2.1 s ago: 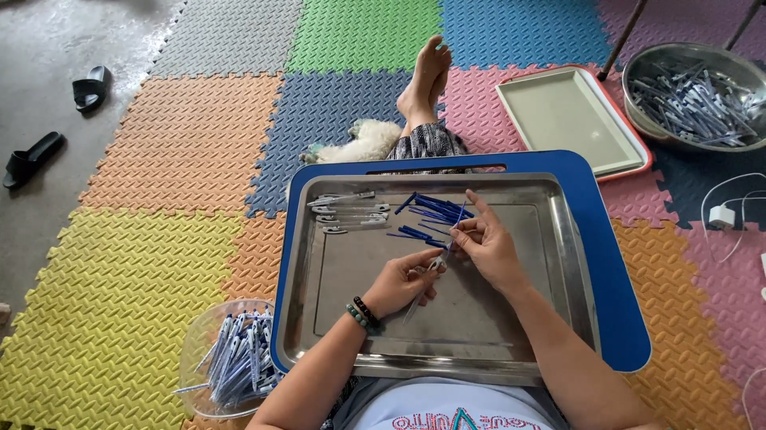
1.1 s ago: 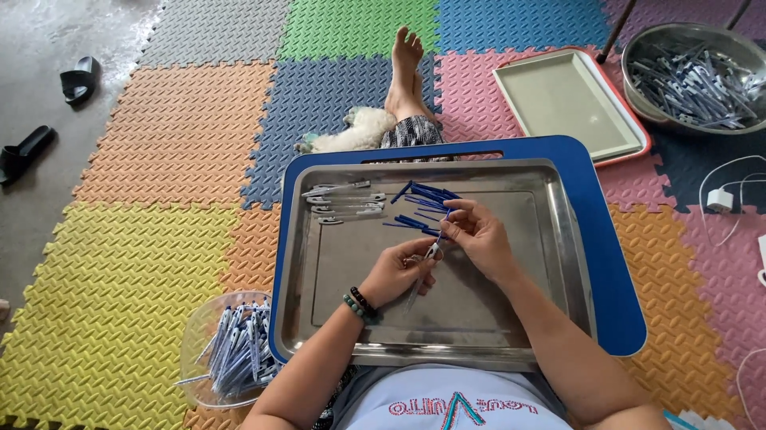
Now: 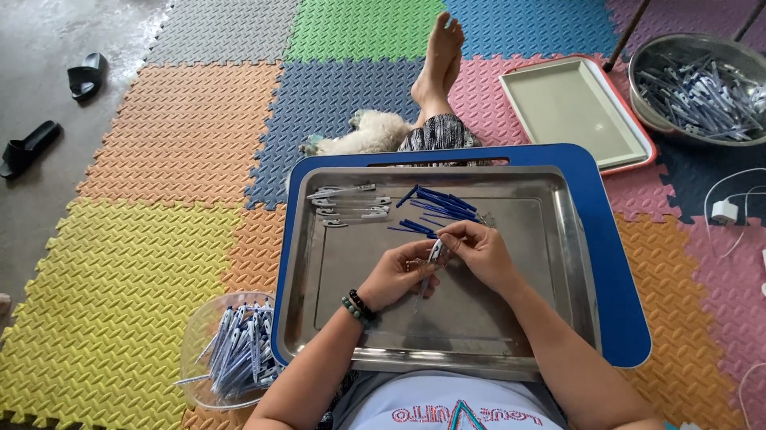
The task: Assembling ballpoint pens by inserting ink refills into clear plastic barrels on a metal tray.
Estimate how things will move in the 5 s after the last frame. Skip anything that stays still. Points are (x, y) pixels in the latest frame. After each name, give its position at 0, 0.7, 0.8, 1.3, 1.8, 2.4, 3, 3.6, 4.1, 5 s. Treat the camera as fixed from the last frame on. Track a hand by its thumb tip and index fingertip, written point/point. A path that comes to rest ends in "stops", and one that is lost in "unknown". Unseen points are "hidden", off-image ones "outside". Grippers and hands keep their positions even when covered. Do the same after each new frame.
short blue plastic tube: hidden hidden hidden (436, 239) (453, 222) (455, 221) (452, 224) (452, 226) (452, 231) hidden
left hand: (433, 268)/(437, 244) (429, 262)/(434, 237) (427, 259)/(431, 232) (422, 259)/(426, 228) (430, 272)/(435, 240) (435, 278)/(442, 248) (437, 277)/(442, 249) stops
right hand: (443, 237)/(439, 235) (443, 235)/(432, 231) (441, 234)/(436, 223) (447, 241)/(447, 239) (453, 230)/(454, 208) (448, 233)/(457, 207) (441, 234)/(454, 211) (448, 230)/(452, 214) (455, 218)/(458, 211) (451, 220)/(451, 229)

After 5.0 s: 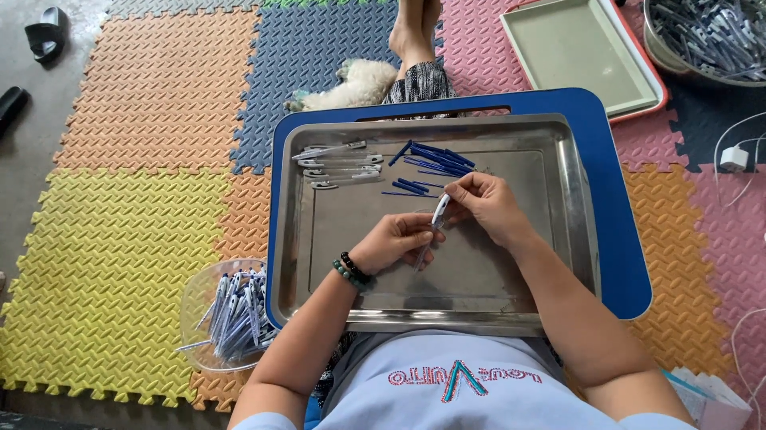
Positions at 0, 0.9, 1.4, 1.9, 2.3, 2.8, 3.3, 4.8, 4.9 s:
clear pen barrel with white clip: (433, 226) (435, 224) (436, 225) (435, 224) (436, 225) (435, 226) (254, 231) hidden hidden
left hand: (428, 237)/(437, 218) (430, 235)/(440, 216) (429, 236)/(439, 216) (428, 234)/(439, 216) (429, 235)/(439, 216) (430, 236)/(441, 216) (259, 250)/(255, 235) (320, 202)/(324, 197) (323, 204)/(322, 201)
right hand: (449, 183)/(449, 193) (450, 182)/(454, 195) (456, 177)/(457, 195) (452, 178)/(452, 192) (451, 179)/(456, 197) (450, 174)/(462, 200) (509, 314)/(505, 300) (447, 204)/(443, 198) (447, 202)/(443, 196)

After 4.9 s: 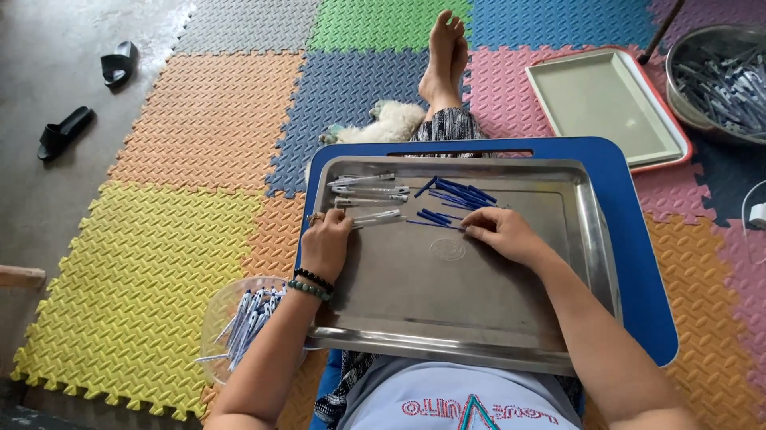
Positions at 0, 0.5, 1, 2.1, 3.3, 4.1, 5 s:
clear pen barrel with white clip: (369, 222) (372, 229) (433, 219) (453, 241) (443, 244) (448, 258) (444, 245)
thin blue ink refill: (433, 225) (437, 226) (455, 219) hidden hidden hidden hidden
left hand: (348, 228)/(347, 224) (352, 237)/(348, 230) (434, 196)/(439, 194) (457, 241)/(457, 224) (444, 236)/(442, 211) (451, 244)/(456, 226) (441, 237)/(444, 211)
right hand: (469, 233)/(465, 227) (470, 228)/(469, 221) (472, 231)/(472, 224) (461, 209)/(466, 208) (451, 224)/(454, 214) (499, 192)/(498, 192) (483, 198)/(471, 194)

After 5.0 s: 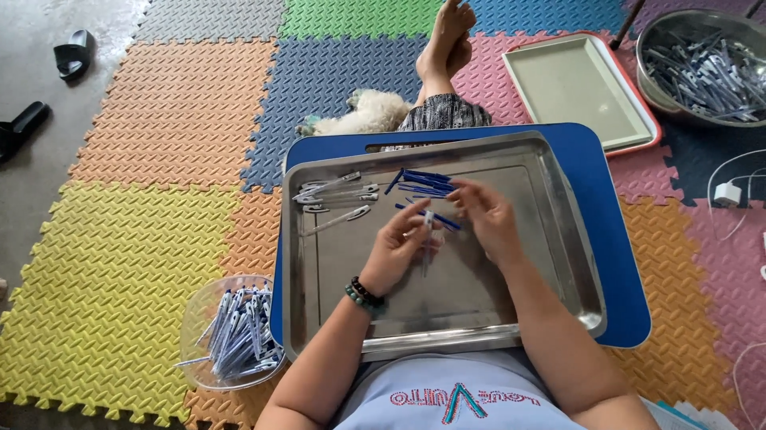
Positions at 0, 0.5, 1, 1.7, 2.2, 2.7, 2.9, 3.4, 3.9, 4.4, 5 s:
short blue plastic tube: (446, 222) (440, 217) (447, 202) (445, 208) hidden hidden hidden hidden hidden hidden hidden
left hand: (424, 228)/(426, 201) (415, 222)/(417, 204) (432, 238)/(433, 219) (433, 238)/(437, 223) (431, 242)/(438, 230) (430, 246)/(436, 234) (431, 246)/(435, 234) (432, 244)/(436, 233) (312, 219)/(309, 203) (234, 283)/(216, 280) (336, 222)/(339, 211)
right hand: (465, 188)/(453, 183) (447, 216)/(448, 211) (450, 199)/(455, 178) (445, 200)/(444, 189) (450, 195)/(449, 191) (453, 192)/(450, 199) (452, 194)/(452, 201) (452, 193)/(452, 201) (524, 159)/(519, 159) (477, 190)/(478, 179) (479, 192)/(486, 190)

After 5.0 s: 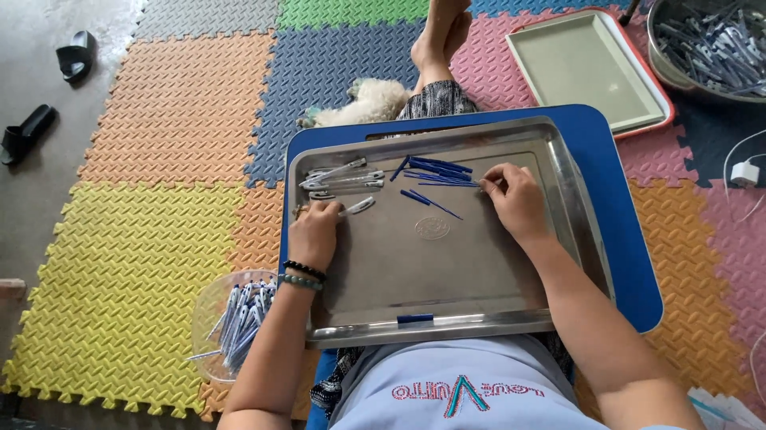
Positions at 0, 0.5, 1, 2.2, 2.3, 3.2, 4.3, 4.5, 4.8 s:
clear pen barrel with white clip: (347, 211) (421, 193) (436, 225) (423, 221) (417, 217) (409, 214) (425, 229) stops
thin blue ink refill: (443, 209) (443, 209) (443, 209) hidden hidden (434, 196) (474, 170) (470, 173) (457, 176)
left hand: (337, 219)/(341, 208) (419, 220)/(420, 180) (435, 244)/(439, 203) (423, 230)/(427, 201) (418, 224)/(421, 200) (414, 213)/(413, 202) (424, 229)/(430, 212) (425, 232)/(433, 215) (429, 235)/(436, 218)
right hand: (482, 184)/(488, 181) (445, 190)/(446, 181) (452, 180)/(457, 177) (441, 196)/(440, 192) (432, 213)/(434, 205) (448, 201)/(446, 193) (477, 171)/(476, 167) (473, 172)/(472, 169) (453, 186)/(467, 154)

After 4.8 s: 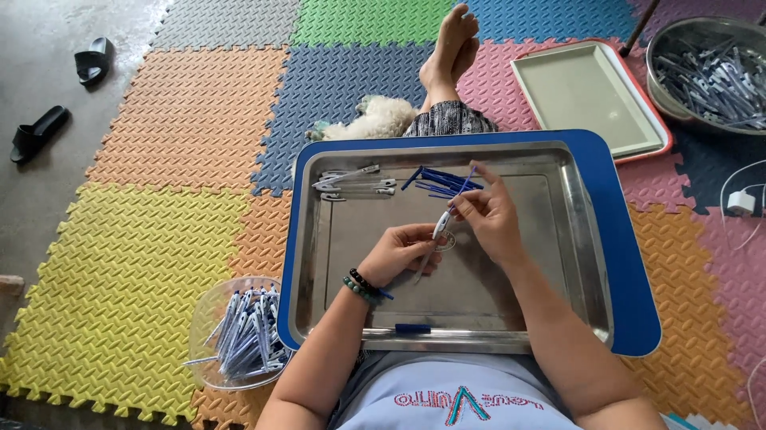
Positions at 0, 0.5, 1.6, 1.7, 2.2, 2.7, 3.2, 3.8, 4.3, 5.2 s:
clear pen barrel with white clip: (433, 241) (424, 233) (372, 201) (372, 198) (385, 209) (421, 242) (432, 250) (439, 253) (439, 251) (435, 244)
short blue plastic tube: (413, 327) (413, 327) (413, 327) (413, 327) (423, 262) (438, 205) (444, 204) (455, 201) (451, 204) (456, 207)
short blue plastic tube: (385, 295) (385, 295) (397, 284) (398, 318) (420, 265) (449, 285) stops
left hand: (433, 245)/(441, 228) (423, 237)/(430, 220) (367, 204)/(363, 181) (366, 203)/(364, 181) (382, 209)/(375, 184) (420, 244)/(419, 203) (432, 254)/(435, 215) (437, 259)/(442, 223) (437, 259)/(441, 221) (434, 249)/(442, 233)
right hand: (459, 198)/(473, 167) (447, 207)/(443, 185) (409, 281)/(412, 275) (418, 314)/(411, 310) (434, 264)/(431, 259) (447, 214)/(444, 206) (448, 214)/(445, 198) (449, 213)/(457, 187) (443, 215)/(453, 189) (454, 205)/(458, 198)

